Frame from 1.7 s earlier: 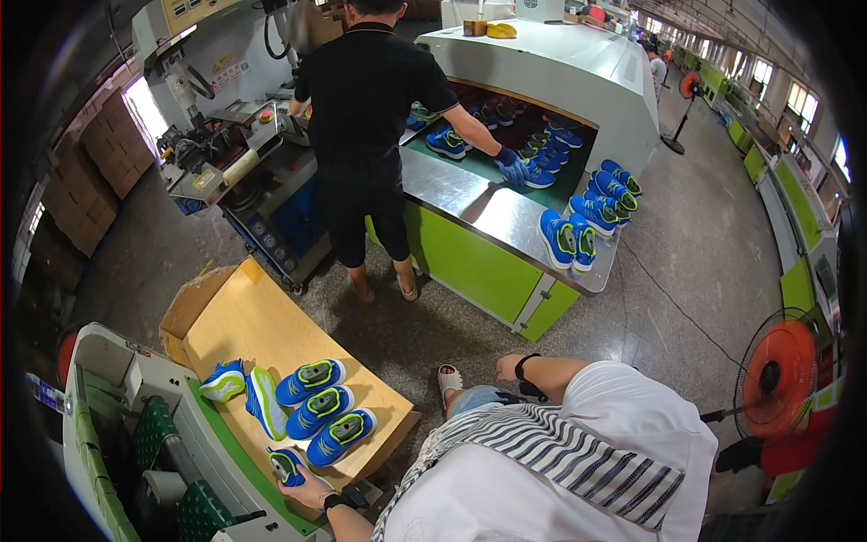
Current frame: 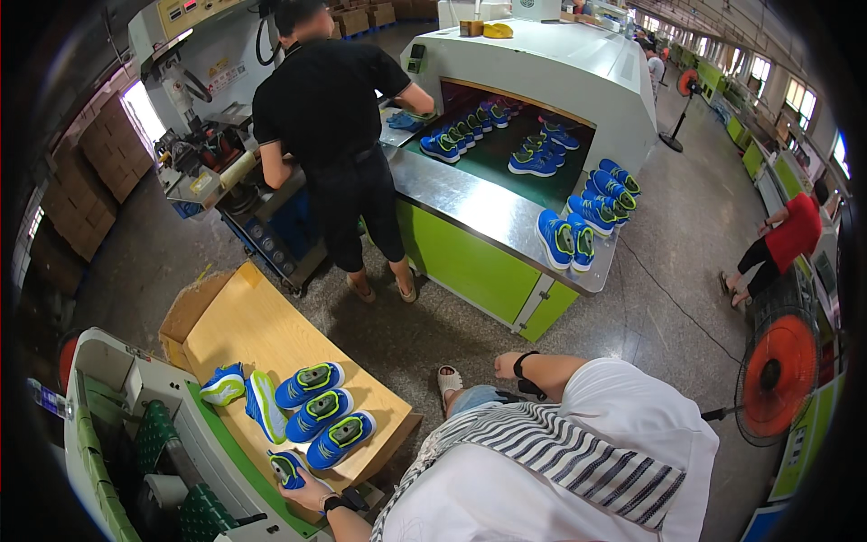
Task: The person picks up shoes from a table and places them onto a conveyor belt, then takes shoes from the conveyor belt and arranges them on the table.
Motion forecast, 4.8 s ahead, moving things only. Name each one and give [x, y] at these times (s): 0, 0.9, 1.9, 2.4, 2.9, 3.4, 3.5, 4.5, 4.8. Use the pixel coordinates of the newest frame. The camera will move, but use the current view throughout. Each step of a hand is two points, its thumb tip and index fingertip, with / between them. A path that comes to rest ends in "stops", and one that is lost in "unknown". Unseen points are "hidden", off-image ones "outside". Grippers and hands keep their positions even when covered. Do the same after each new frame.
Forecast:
blue sneaker with lime trim: hidden [286, 468] [300, 474] [303, 479] [298, 482] stops
blue sneaker with lime trim: hidden [273, 352] [273, 352] [273, 352] [269, 361] [266, 365] [261, 362] [153, 386] [129, 412]
right hand: [497, 379]/[498, 370] [499, 381]/[500, 372] [465, 349]/[462, 344] [317, 341]/[321, 331] [280, 360]/[288, 357] [282, 364]/[285, 362] [277, 362]/[282, 363] [198, 383]/[174, 362] [164, 441]/[136, 423]

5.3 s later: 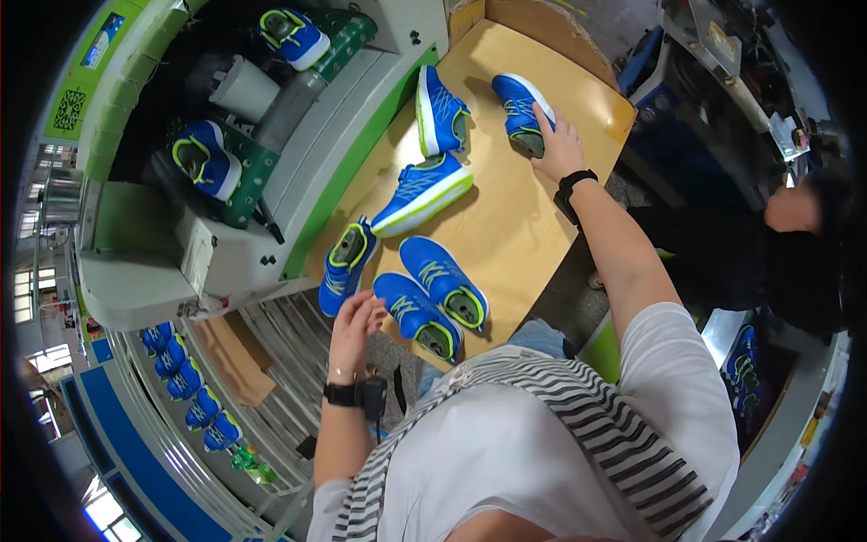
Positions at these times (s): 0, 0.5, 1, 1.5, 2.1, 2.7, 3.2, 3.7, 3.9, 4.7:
blue sneaker with lime trim: [423, 194] [433, 184] [492, 250] [490, 261] stops
blue sneaker with lime trim: [440, 112] [440, 112] [440, 112] [440, 112] [440, 112] [430, 112] [396, 238] [390, 254] stops
blue sneaker with lime trim: [523, 112] [518, 236] [549, 222] [535, 232] [526, 242] stops
blue sneaker with lime trim: hidden hidden hidden [461, 164] [496, 170] [554, 174] [552, 193] [559, 209] stops
left hand: [367, 302]/[371, 294] [420, 204]/[392, 169] [460, 251]/[476, 207] [497, 281]/[506, 252] [477, 188]/[488, 159] [433, 145]/[402, 127] [371, 242]/[402, 250] [392, 278]/[385, 263] [353, 278]/[339, 265] [437, 126]/[394, 122]
right hand: [532, 158]/[545, 106] [532, 266]/[548, 231] [561, 249]/[574, 222] [546, 262]/[562, 222] [547, 271]/[561, 225] [545, 199]/[575, 167] [566, 224]/[577, 186] [561, 237]/[582, 207] [561, 236]/[583, 206] [556, 243]/[577, 213]

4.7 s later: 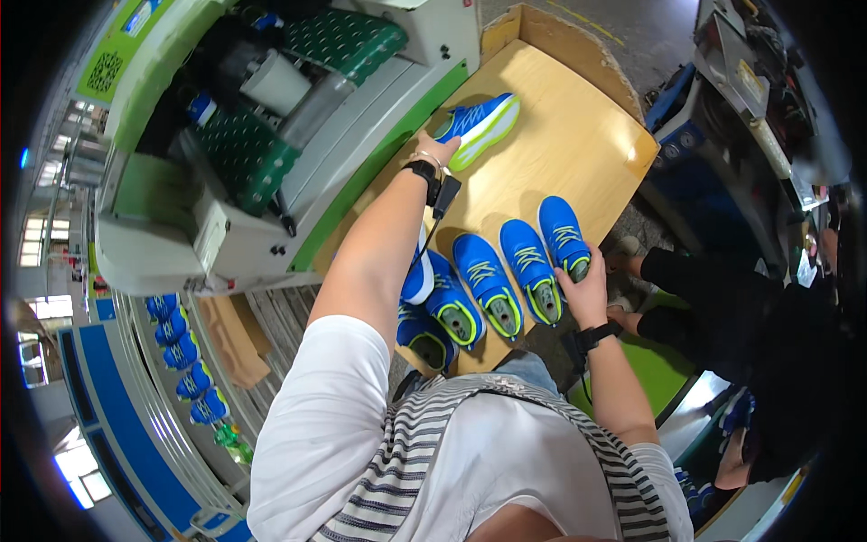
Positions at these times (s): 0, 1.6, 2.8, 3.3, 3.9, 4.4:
blue sneaker with lime trim: [531, 271] [531, 271] [532, 262] [540, 235] [323, 41] [311, 37]
blue sneaker with lime trim: [564, 237] [296, 36] stops
blue sneaker with lime trim: [477, 129] [212, 139] stops
blue sneaker with lime trim: hidden hidden [444, 164] [290, 152] [232, 141] [232, 141]
left hand: [461, 140]/[421, 131] [395, 241]/[365, 197] [471, 194]/[418, 158] [284, 176]/[326, 149] [263, 188]/[291, 170] [482, 325]/[477, 289]
right hand: [562, 271]/[587, 243] [490, 230]/[482, 195] [539, 295]/[559, 257] [554, 254]/[572, 221] [355, 41]/outside [500, 306]/[507, 265]

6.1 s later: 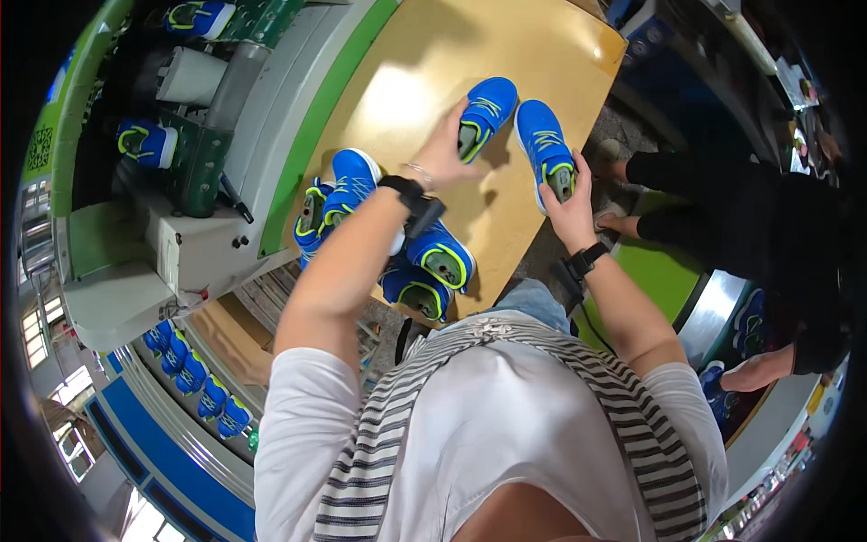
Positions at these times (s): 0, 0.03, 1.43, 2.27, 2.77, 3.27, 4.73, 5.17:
blue sneaker with lime trim: [546, 152] [546, 151] [247, 13] [247, 13] hidden hidden hidden hidden
blue sneaker with lime trim: [485, 117] [484, 113] [132, 125] stops
blue sneaker with lime trim: hidden hidden hidden hidden [414, 115] [431, 123] [452, 200] [457, 202]
left hand: [478, 169]/[461, 101] [482, 164]/[463, 101] [465, 259]/[461, 234] unknown
right hand: [546, 188]/[577, 152] [545, 187]/[576, 151] [522, 271]/[497, 227] [515, 248]/[492, 218] [408, 123]/[428, 125] [441, 127]/[454, 93] [466, 229]/[468, 189] [476, 239]/[478, 187]

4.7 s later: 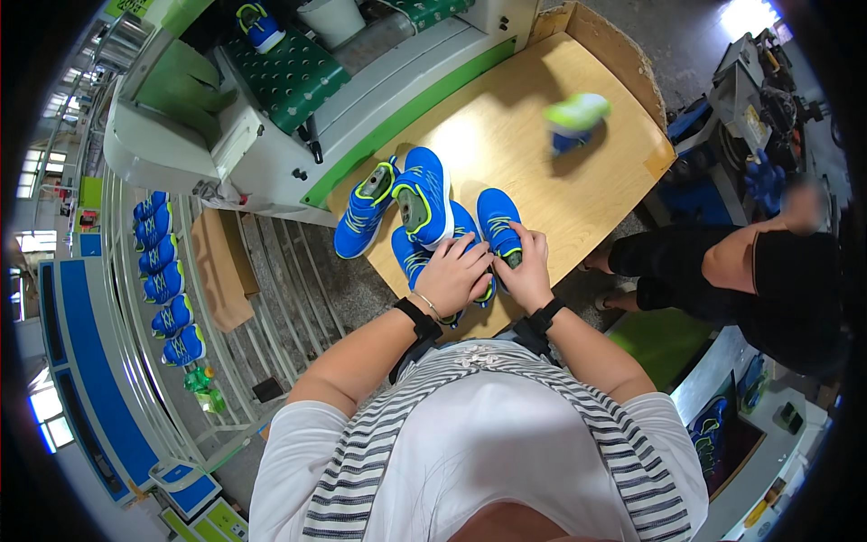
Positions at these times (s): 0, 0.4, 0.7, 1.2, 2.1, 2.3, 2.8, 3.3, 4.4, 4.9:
blue sneaker with lime trim: [500, 226] [503, 230] [542, 235] [574, 215] outside stops
blue sneaker with lime trim: hidden [466, 114] [462, 117] [510, 126] [268, 43] stops
blue sneaker with lime trim: hidden hidden hidden hidden hidden hidden hidden [489, 177] [482, 155] [295, 52]
left hand: [487, 278]/[491, 256] [488, 176]/[473, 133] [470, 142]/[424, 118] [505, 140]/[492, 120] [459, 225]/[451, 181] [484, 276]/[484, 241] [482, 269]/[479, 238] [484, 271]/[480, 240] [524, 183]/[469, 149] [317, 53]/[278, 47]
right hand: [499, 258]/[514, 224] [503, 271]/[523, 226] [537, 266]/[565, 232] [568, 239]/[598, 219] [493, 223]/[493, 177] [512, 322]/[514, 267] [511, 322]/[512, 265] unknown

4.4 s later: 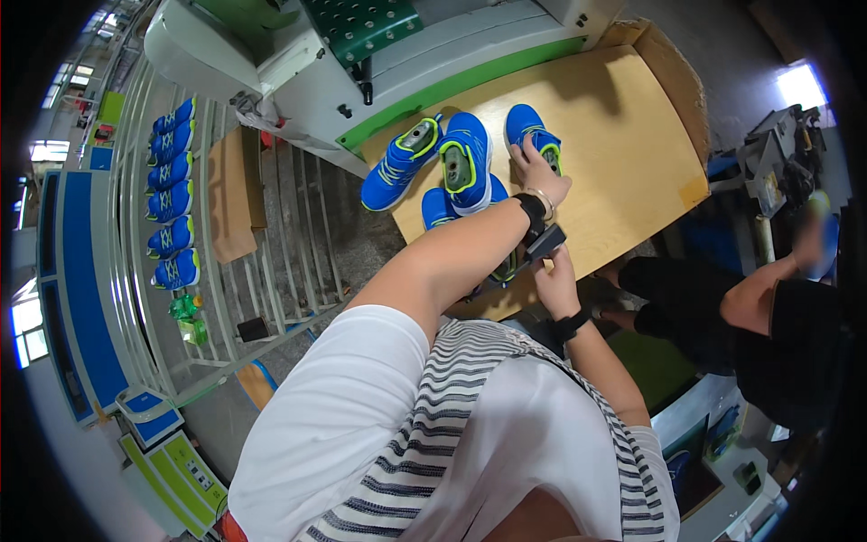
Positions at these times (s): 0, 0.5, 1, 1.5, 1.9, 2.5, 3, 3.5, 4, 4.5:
blue sneaker with lime trim: [499, 224] [499, 224] [499, 224] [499, 224] [499, 224] [504, 244] [520, 199] outside outside outside
blue sneaker with lime trim: [465, 163] [468, 151] outside outside outside outside outside outside outside hidden
blue sneaker with lime trim: [532, 140] outside outside stops
blue sneaker with lime trim: hidden hidden hidden [596, 133] [578, 143] [592, 163] [382, 6] outside outside outside
left hand: [566, 178]/[520, 131] outside [473, 168]/[472, 130] [503, 238]/[498, 211] [507, 233]/[503, 209] [585, 170]/[578, 147] [404, 24]/[346, 11] [407, 4]/outside [493, 238]/[489, 200] [487, 230]/[486, 201]
right hand: [536, 255]/[539, 243] [444, 196]/[461, 137] outside [456, 99]/[460, 55] [545, 190]/[576, 156] [503, 271]/[523, 232] [538, 210]/[557, 180] outside [509, 287]/[520, 242] [511, 288]/[523, 240]

